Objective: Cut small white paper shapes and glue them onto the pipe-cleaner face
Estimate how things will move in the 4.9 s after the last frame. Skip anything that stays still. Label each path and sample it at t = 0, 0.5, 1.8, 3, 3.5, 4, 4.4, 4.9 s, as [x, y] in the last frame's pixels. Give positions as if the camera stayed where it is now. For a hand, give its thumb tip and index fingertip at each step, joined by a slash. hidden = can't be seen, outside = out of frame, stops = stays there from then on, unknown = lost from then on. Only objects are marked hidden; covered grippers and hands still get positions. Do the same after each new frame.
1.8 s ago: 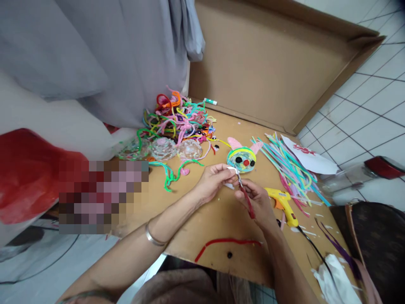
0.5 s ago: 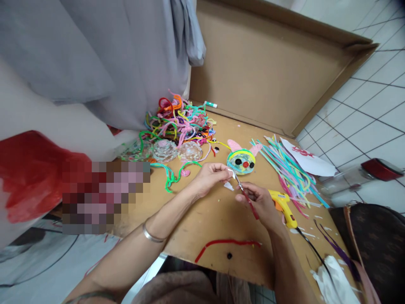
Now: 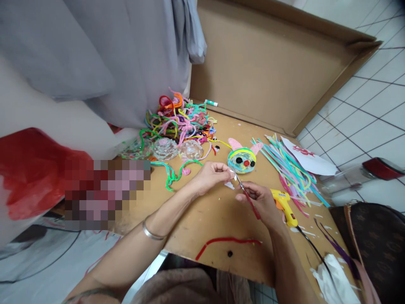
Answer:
red-handled scissors: [248, 197] [248, 198] [227, 194] [232, 198] stops
white paper oval: [234, 176] [233, 176] [233, 168] [241, 182] stops
left hand: [236, 176]/[232, 180] [235, 176]/[231, 181] [234, 169]/[231, 169] [242, 181]/[240, 181] [244, 184]/[241, 184] [243, 183]/[239, 185] [245, 185]/[241, 184] [246, 186]/[241, 185]
right hand: [234, 197]/[235, 192] [234, 198]/[235, 194] [231, 192]/[226, 196] [243, 184]/[239, 190] stops

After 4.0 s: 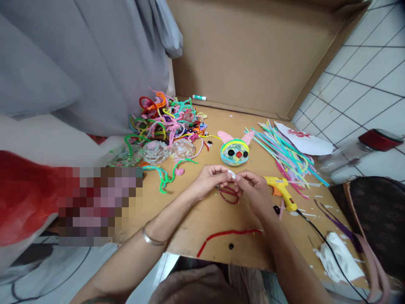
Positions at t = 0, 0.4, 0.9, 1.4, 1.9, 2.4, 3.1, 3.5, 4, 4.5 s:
white paper oval: [232, 175] [230, 174] [232, 175] [231, 174] [233, 174] [234, 173] [231, 175] [230, 170] [231, 172] [234, 167]
left hand: [235, 176]/[232, 178] [236, 178]/[233, 177] [237, 179]/[233, 178] [233, 174]/[229, 178] [234, 172]/[232, 177] [233, 171]/[230, 176] [232, 172]/[229, 173] [231, 171]/[228, 167] [233, 173]/[230, 170] [235, 167]/[230, 168]
right hand: [235, 179]/[234, 183] [235, 178]/[232, 182] [236, 176]/[233, 183] [236, 175]/[233, 182] [237, 176]/[235, 181] [236, 175]/[235, 180] [237, 177]/[232, 176] [242, 176]/[237, 175] [238, 174]/[235, 172] [238, 167]/[239, 169]

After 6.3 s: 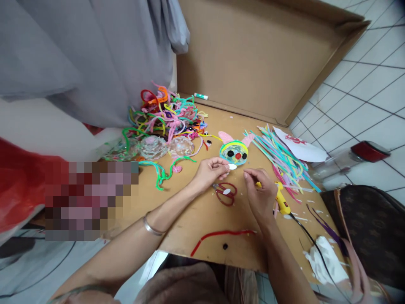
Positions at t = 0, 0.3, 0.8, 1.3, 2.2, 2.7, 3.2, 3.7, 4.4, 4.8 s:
white paper oval: [232, 166] [237, 172] [239, 173] [237, 173] [237, 174] [236, 175] [240, 174] [238, 175] [224, 159] [223, 159]
white paper oval: [227, 192] [227, 192] [227, 192] [227, 192] [227, 192] [227, 192] [227, 192] [227, 192] [227, 191] [219, 211]
left hand: [233, 167]/[229, 167] [240, 173]/[233, 173] [241, 175]/[236, 176] [241, 175]/[236, 173] [240, 177]/[238, 175] [242, 177]/[234, 175] [243, 180]/[237, 174] [242, 178]/[236, 175] [227, 161]/[222, 162] [224, 161]/[221, 162]
right hand: [246, 174]/[242, 173] [242, 175]/[238, 173] [242, 175]/[240, 172] [241, 176]/[233, 170] [239, 176]/[230, 173] [236, 178]/[234, 175] [241, 175]/[237, 175] [241, 175]/[236, 176] [228, 192]/[220, 189] [223, 197]/[219, 201]

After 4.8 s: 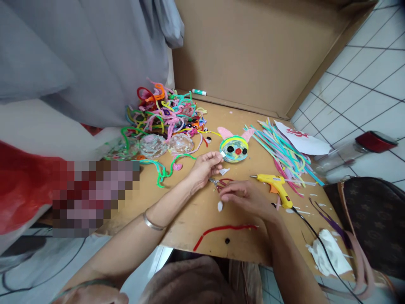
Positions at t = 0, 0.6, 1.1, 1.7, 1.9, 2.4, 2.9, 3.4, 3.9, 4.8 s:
red-handled scissors: [223, 184] [225, 187] [231, 185] [227, 195] stops
white paper oval: [223, 155] [220, 150] [214, 143] [226, 157] [234, 168] [236, 172] [236, 170] [235, 173] [228, 175] [223, 179]
white paper oval: [220, 206] [213, 220] stops
left hand: [224, 157]/[221, 158] [220, 153]/[218, 153] [215, 147]/[213, 146] [229, 159]/[225, 161] [236, 170]/[233, 172] [239, 172]/[237, 174] [238, 172]/[236, 170] [234, 174]/[232, 174] [228, 175]/[229, 175] [224, 174]/[226, 174]
right hand: [223, 193]/[220, 197] [228, 193]/[221, 187] [234, 193]/[225, 185] [235, 178]/[228, 173] [241, 172]/[238, 160] [236, 175]/[234, 171] [237, 174]/[235, 169] [237, 173]/[238, 176] [230, 176]/[232, 181] [228, 179]/[224, 180]

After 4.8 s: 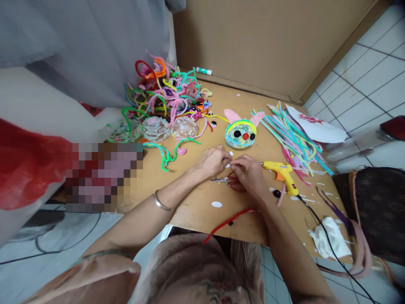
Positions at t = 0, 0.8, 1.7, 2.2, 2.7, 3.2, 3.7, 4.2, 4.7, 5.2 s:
left hand: [229, 160]/[231, 160] [234, 136]/[236, 130] [234, 139]/[235, 136] [234, 139]/[236, 134] [236, 139]/[237, 135] [228, 145]/[229, 146] [222, 164]/[223, 166] [229, 160]/[230, 165] [231, 161]/[230, 166] [232, 157]/[231, 163]
right hand: [233, 166]/[229, 166] [250, 144]/[249, 135] [243, 141]/[241, 131] [244, 141]/[243, 132] [243, 141]/[242, 132] [239, 155]/[235, 155] [229, 165]/[227, 168] [231, 161]/[233, 162] stops

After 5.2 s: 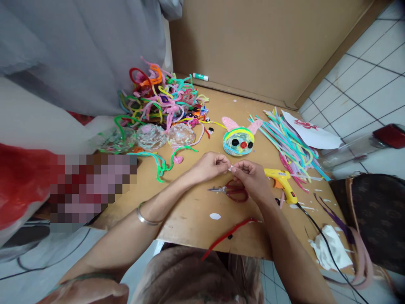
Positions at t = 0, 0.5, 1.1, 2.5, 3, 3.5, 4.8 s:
left hand: [230, 166]/[230, 172] [233, 166]/[229, 170] [231, 166]/[226, 171] [224, 166]/[223, 172] [233, 152]/[230, 139] [243, 150]/[247, 139] [225, 151]/[227, 150]
right hand: [231, 168]/[232, 171] [234, 167]/[233, 172] [235, 167]/[235, 174] [244, 162]/[240, 163] [253, 149]/[250, 143] [251, 148]/[248, 143] [234, 167]/[230, 171]

